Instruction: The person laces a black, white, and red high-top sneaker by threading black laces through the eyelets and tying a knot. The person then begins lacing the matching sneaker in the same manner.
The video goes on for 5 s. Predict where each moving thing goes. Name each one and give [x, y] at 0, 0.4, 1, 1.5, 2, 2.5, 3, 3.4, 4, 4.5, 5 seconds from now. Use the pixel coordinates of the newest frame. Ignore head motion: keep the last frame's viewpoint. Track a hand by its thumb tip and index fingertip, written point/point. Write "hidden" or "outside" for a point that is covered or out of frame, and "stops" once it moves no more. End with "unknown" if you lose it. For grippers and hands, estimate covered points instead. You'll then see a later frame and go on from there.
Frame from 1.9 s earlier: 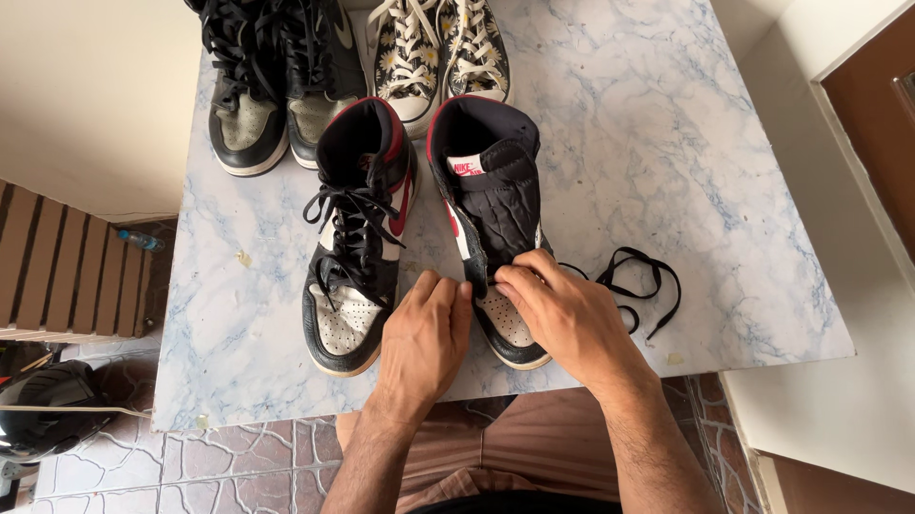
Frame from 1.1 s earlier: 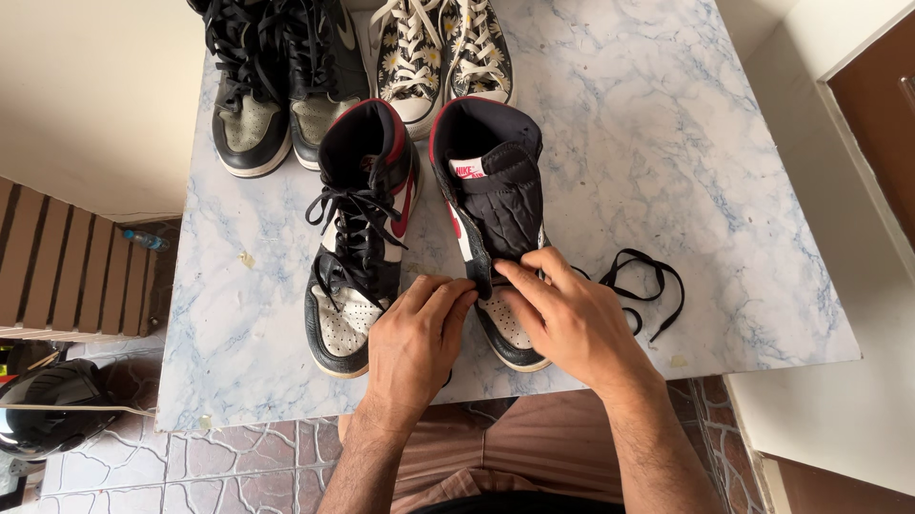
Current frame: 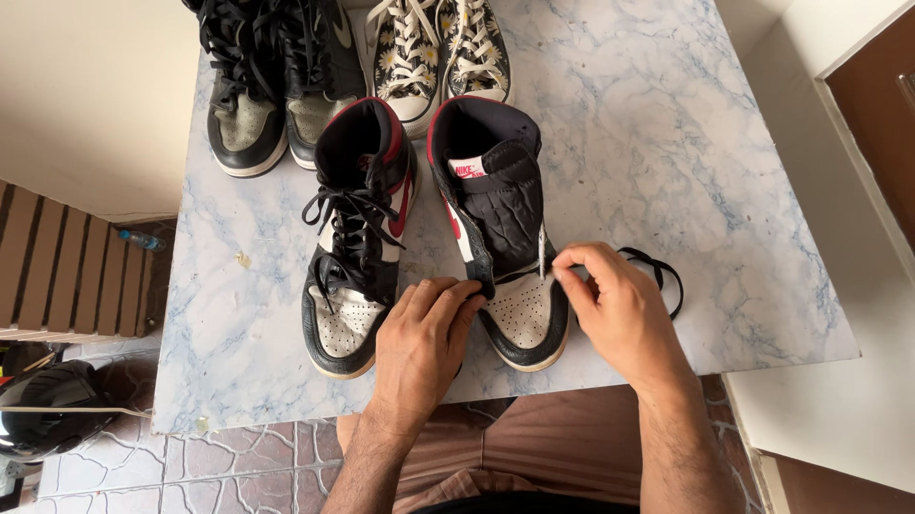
black shoelace: [555, 266] [550, 265] [553, 269] [548, 268] [547, 269] [551, 270] [548, 272] [548, 271] [546, 271] [557, 264] [550, 214]
left hand: [478, 301]/[472, 284] [469, 290]/[460, 290] [515, 292]/[509, 263] [497, 296]/[503, 281] [500, 290]/[509, 269] [512, 294]/[518, 260] [523, 287]/[516, 265] [520, 304]/[500, 253] [471, 288]/[460, 290] [469, 279]/[477, 297] [524, 228]/[537, 225]
right hand: [559, 275]/[563, 264] [560, 279]/[558, 261] [537, 294]/[554, 264] [554, 280]/[553, 262] [560, 283]/[555, 273] [570, 282]/[560, 266] [555, 279]/[557, 263] [542, 286]/[547, 264] [555, 277]/[552, 270] [579, 267]/[566, 264] [564, 232]/[537, 200]

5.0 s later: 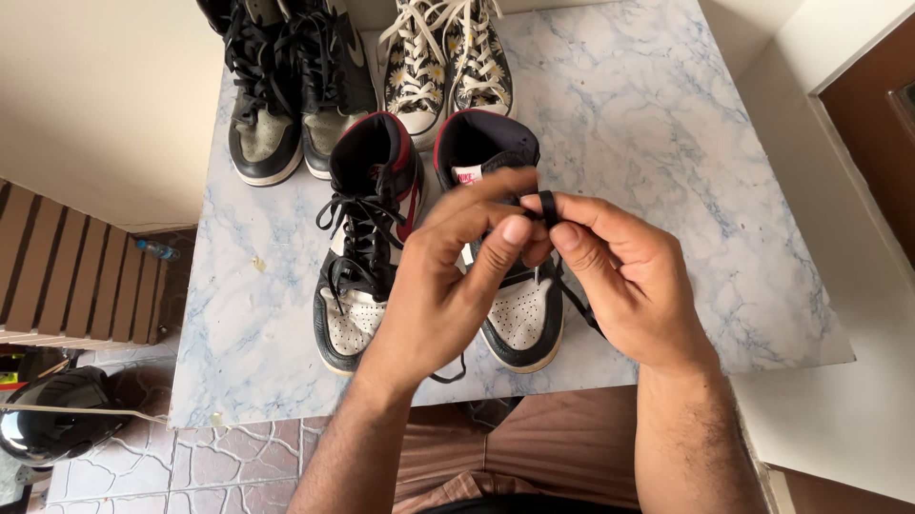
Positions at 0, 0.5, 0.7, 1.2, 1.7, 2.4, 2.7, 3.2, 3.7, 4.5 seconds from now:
black shoelace: [546, 217] [537, 216] [525, 213] [522, 237] [478, 289] [496, 253] [463, 221] [461, 224] [470, 222] [522, 252]
left hand: [521, 230]/[534, 228] [496, 193]/[532, 201] [476, 196]/[470, 161] [501, 245]/[479, 176] [424, 218]/[426, 216] [472, 231]/[479, 234] [367, 197]/[385, 217] [350, 199]/[372, 244] [338, 195]/[354, 244] [508, 272]/[517, 231]
right hand: [559, 235]/[534, 205] [541, 247]/[526, 186] [573, 217]/[550, 174] [560, 215]/[553, 194] [535, 237]/[518, 236] [541, 243]/[522, 233] [558, 233]/[539, 228] [567, 232]/[557, 229] [600, 214]/[556, 222] [545, 237]/[531, 234]

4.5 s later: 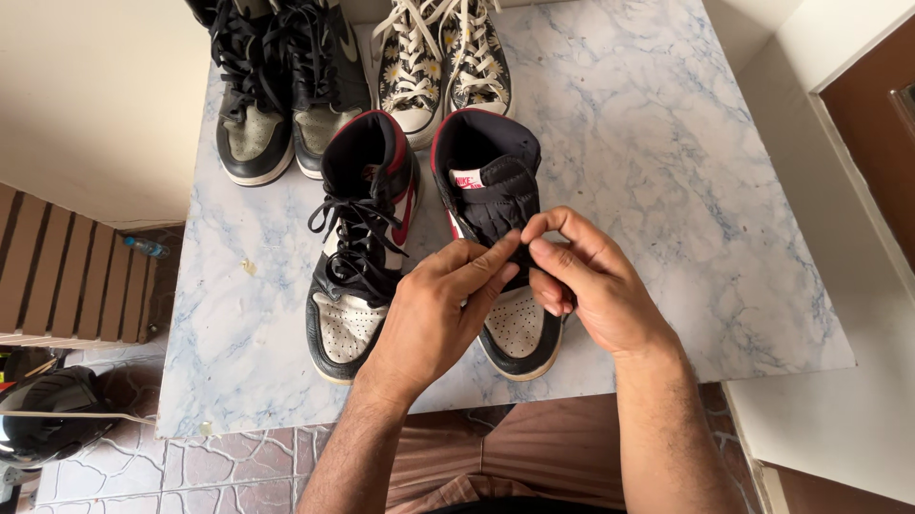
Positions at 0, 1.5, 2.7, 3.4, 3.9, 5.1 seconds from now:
black shoelace: [522, 257] [538, 244] [533, 289] [583, 261] [555, 258] [546, 283]
left hand: [508, 279]/[518, 236] [497, 280]/[497, 260] [495, 275]/[487, 283] [511, 279]/[506, 281] [515, 276]/[507, 285] [530, 332]/[494, 241]
right hand: [545, 242]/[531, 238] [607, 206]/[583, 210] [611, 235]/[582, 247] [634, 209]/[602, 227] [569, 233]/[560, 241] [511, 305]/[525, 288]

